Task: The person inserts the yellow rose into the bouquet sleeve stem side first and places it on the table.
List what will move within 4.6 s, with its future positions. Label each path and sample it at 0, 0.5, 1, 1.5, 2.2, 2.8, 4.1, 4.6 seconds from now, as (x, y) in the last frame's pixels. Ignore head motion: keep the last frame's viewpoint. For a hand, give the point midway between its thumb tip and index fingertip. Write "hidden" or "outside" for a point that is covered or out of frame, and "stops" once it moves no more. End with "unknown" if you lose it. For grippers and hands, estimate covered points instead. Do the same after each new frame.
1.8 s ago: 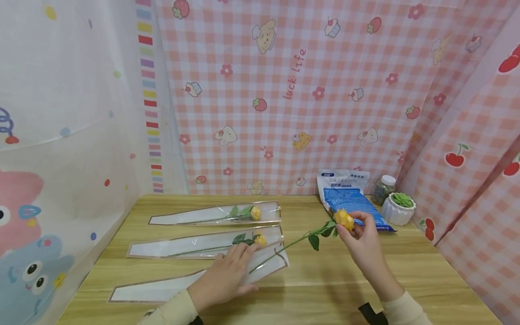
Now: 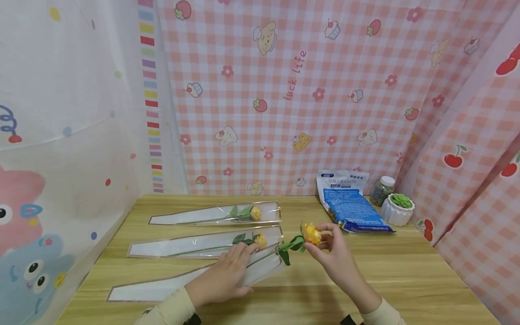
yellow rose with green stem: (294, 243) (288, 246) (289, 249) (277, 259) (270, 260) (264, 266) (257, 269) (247, 271)
clear tapered bouquet sleeve: (192, 282) (188, 284) (188, 280) (188, 274) (186, 271) (187, 268) (191, 260) (192, 259)
left hand: (256, 262) (254, 262) (255, 262) (253, 263) (248, 256) stops
right hand: (307, 233) (303, 237) (301, 238) (295, 247) (292, 253) (285, 256) (275, 262) (266, 268)

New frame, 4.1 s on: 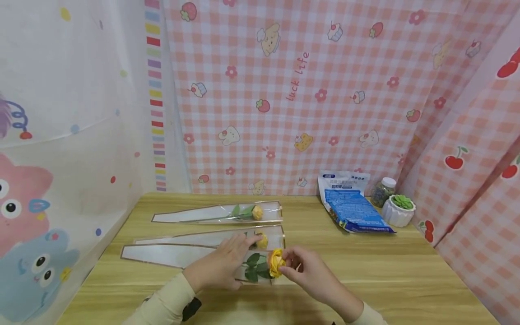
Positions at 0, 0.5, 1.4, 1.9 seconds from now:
yellow rose with green stem: (258, 266) (249, 269) (250, 276) (250, 274)
left hand: (251, 256) (253, 256) (260, 262) (250, 261)
right hand: (277, 260) (268, 266) (260, 270) (274, 262)

